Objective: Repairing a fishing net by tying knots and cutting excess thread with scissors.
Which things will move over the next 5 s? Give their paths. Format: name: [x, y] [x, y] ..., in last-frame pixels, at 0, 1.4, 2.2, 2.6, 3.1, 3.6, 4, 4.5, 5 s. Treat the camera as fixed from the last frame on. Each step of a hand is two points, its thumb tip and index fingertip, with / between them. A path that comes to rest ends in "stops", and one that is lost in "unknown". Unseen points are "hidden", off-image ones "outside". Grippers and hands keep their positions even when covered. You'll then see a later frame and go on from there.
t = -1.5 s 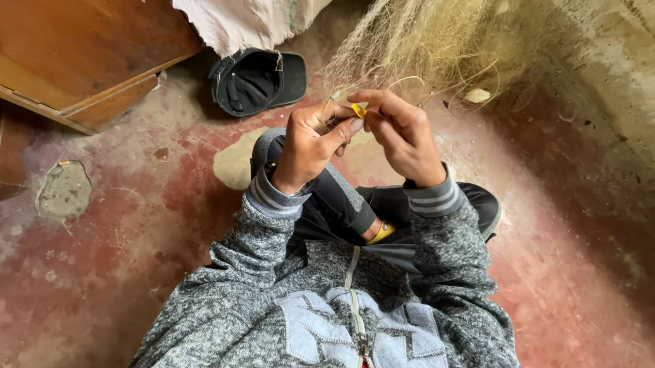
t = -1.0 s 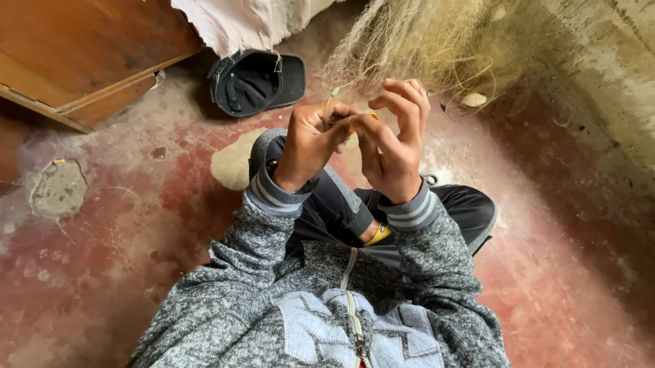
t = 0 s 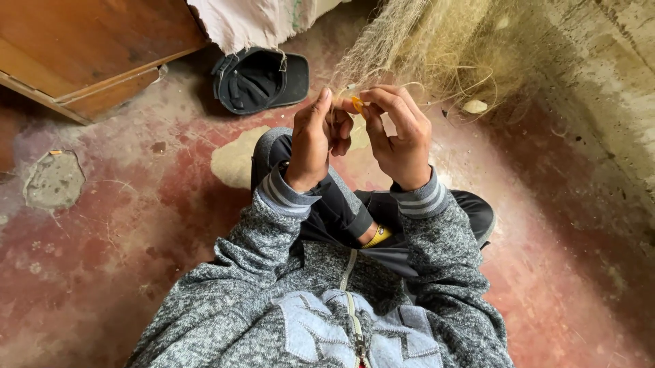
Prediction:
yellow netting needle: [358, 104] [397, 130] [410, 106] [415, 100] [419, 90] [402, 86] [400, 103] [439, 122] [451, 130]
pale nylon fishing net: [425, 49] [417, 47] [403, 47] [404, 47] [409, 42] [407, 38] [409, 45] [427, 43] [453, 38]
left hand: [327, 90]/[358, 106] [337, 105]/[345, 106] [347, 115]/[348, 107] [343, 112]/[346, 111] [343, 115]/[345, 119] [340, 116]/[341, 121] [338, 100]/[350, 100] [339, 89]/[344, 97] [377, 86]/[384, 86]
right hand: [366, 101]/[360, 95] [374, 132]/[370, 128] [377, 94]/[373, 96] [383, 86]/[381, 90] [392, 71]/[393, 82] [387, 60]/[386, 68] [373, 95]/[364, 90] [412, 111]/[410, 118] [427, 116]/[426, 124]

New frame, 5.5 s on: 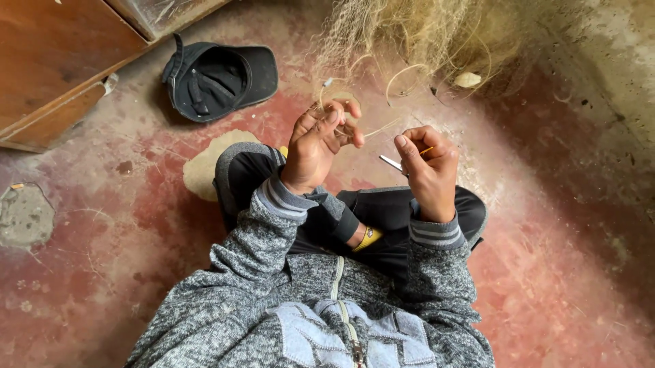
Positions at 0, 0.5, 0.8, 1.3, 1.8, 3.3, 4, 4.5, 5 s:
yellow netting needle: [427, 150] [453, 180] [448, 176] [407, 128] [384, 125] [351, 138] [296, 235] [322, 227] [352, 141]
pale nylon fishing net: [409, 41] [419, 37] [415, 28] [411, 12] [402, 21] [418, 29] [418, 42] [418, 49] [413, 50]
left hand: [336, 112]/[339, 122] [333, 125]/[340, 137] [334, 121]/[338, 133] [326, 113]/[332, 124] [329, 124]/[336, 139] [329, 143]/[336, 157] [326, 145]/[330, 151] [340, 160]/[341, 161] [329, 154]/[333, 160]
right hand: [397, 137]/[399, 146] [431, 168]/[429, 144] [433, 150]/[411, 147] [399, 134]/[378, 129] [387, 130]/[380, 125] [356, 135]/[348, 129] [313, 229]/[292, 226] [315, 228]/[296, 222] [361, 143]/[350, 135]

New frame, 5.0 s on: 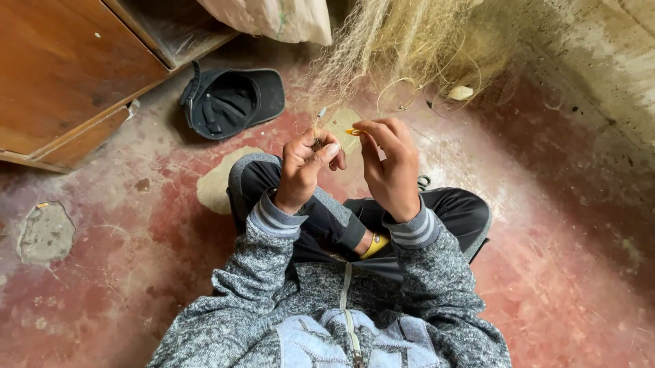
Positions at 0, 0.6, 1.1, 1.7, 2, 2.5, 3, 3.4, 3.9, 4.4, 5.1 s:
yellow netting needle: [356, 132] [347, 146] [409, 149] [392, 154] [367, 161] [359, 175] [364, 187] [361, 187] [357, 186] [352, 185] [341, 198]
pale nylon fishing net: [404, 49] [407, 46] [401, 45] [387, 44] [380, 50] [384, 53] [379, 55] [374, 54] stops
left hand: [336, 144]/[340, 151] [335, 146]/[338, 148] [323, 140]/[330, 149] [310, 145]/[318, 157] [306, 148]/[312, 159] [304, 152]/[310, 162] [301, 155]/[308, 164] [300, 155]/[308, 164] [299, 157]/[307, 164] [301, 159]/[308, 160] [327, 159]/[327, 165]
right hand: [364, 134]/[354, 125] [341, 151]/[344, 137] [421, 154]/[425, 148] [391, 156]/[391, 151] [356, 162]/[357, 152] [353, 176]/[340, 166] [353, 180]/[334, 162] [351, 184]/[329, 164] [351, 190]/[331, 162] [349, 186]/[330, 173] [341, 194]/[320, 182]

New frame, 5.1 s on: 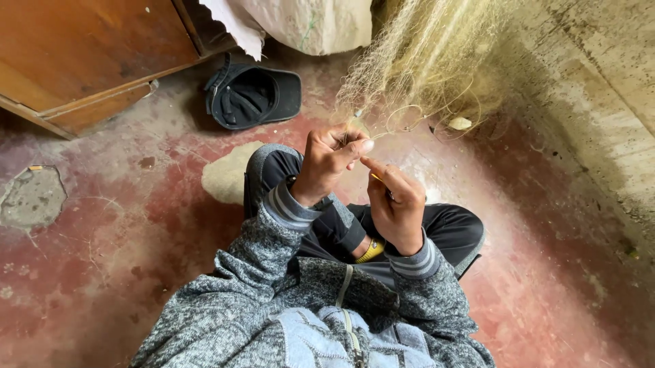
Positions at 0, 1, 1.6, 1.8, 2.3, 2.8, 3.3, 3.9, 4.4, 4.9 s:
yellow netting needle: [377, 178] [413, 184] [386, 133] [377, 118] [380, 121] [414, 131] [368, 124] [376, 129] [364, 137] [396, 131]
left hand: [368, 143]/[366, 149] [375, 146]/[368, 142] [348, 119]/[351, 121] [351, 121]/[352, 122] [353, 119]/[355, 120] [360, 125]/[362, 129] [342, 122]/[344, 130] [345, 124]/[351, 133] [353, 124]/[358, 135] [357, 125]/[359, 135]
right hand: [376, 176]/[361, 160] [401, 183]/[405, 167] [397, 116]/[377, 109] [392, 119]/[380, 109] [400, 127]/[389, 117] [419, 138]/[422, 126] [382, 126]/[376, 120] [366, 129]/[364, 121] [370, 128]/[366, 124] [391, 142]/[380, 149]

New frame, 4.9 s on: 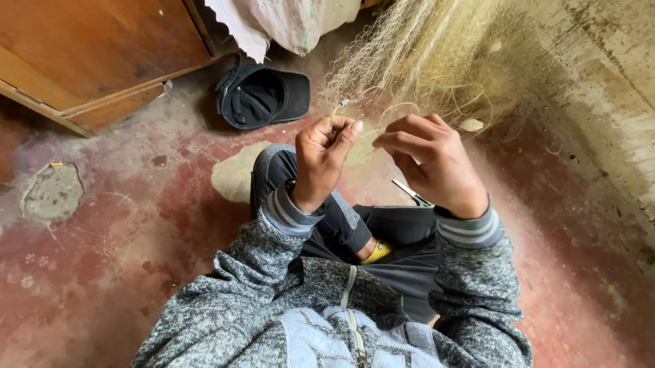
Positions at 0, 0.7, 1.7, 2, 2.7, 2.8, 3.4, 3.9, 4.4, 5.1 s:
yellow netting needle: [396, 131] [445, 121] [373, 123] [368, 124] [379, 132] [378, 134] [380, 135] [441, 160] [389, 139] [385, 122]
pale nylon fishing net: [428, 56] [424, 50] [422, 56] [420, 57] [419, 57] [421, 57] [422, 59] [412, 45] [402, 39] [402, 40]
left hand: [357, 125]/[360, 135] [362, 126]/[364, 135] [351, 121]/[355, 132] [350, 122]/[354, 133] [351, 123]/[356, 136] [351, 126]/[356, 133] [363, 124]/[367, 135] [348, 115]/[354, 123] [344, 106]/[348, 112] [328, 105]/[337, 109]
right hand: [391, 142]/[379, 149] [453, 116]/[445, 114] [379, 123]/[369, 115] [375, 123]/[366, 119] [373, 129]/[368, 123] [372, 131]/[368, 126] [369, 128]/[370, 124] [457, 159]/[462, 159] [372, 132]/[368, 126] [367, 119]/[365, 117]

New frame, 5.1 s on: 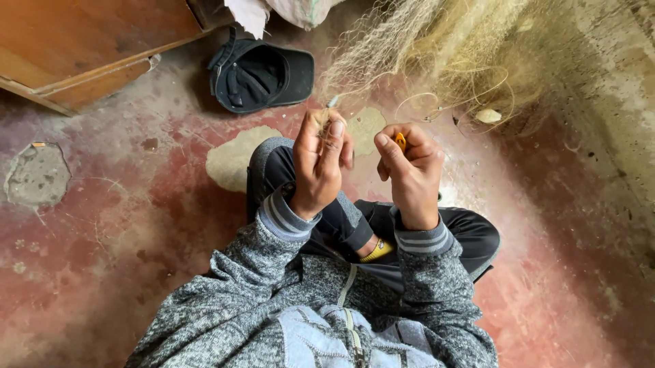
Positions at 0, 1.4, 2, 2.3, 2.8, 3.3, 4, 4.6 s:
yellow netting needle: [400, 141] [397, 185] [381, 212] [388, 219] [412, 212] [429, 215] [409, 186] [449, 201]
pale nylon fishing net: [432, 51] [441, 66] [454, 77] [471, 81] [472, 82] [480, 63] [452, 33] [448, 28]
left hand: [335, 124]/[345, 128] [336, 137]/[345, 142] [350, 145]/[353, 152] [387, 157]/[386, 162] [375, 146]/[376, 156] [363, 121]/[367, 130] [340, 89]/[345, 99] [350, 110]/[360, 116]
right hand: [379, 137]/[377, 133] [380, 175]/[377, 168] [366, 199]/[361, 192] [372, 203]/[366, 195] [395, 201]/[385, 195] [434, 242]/[430, 210] [407, 182]/[388, 169] [443, 210]/[445, 206]

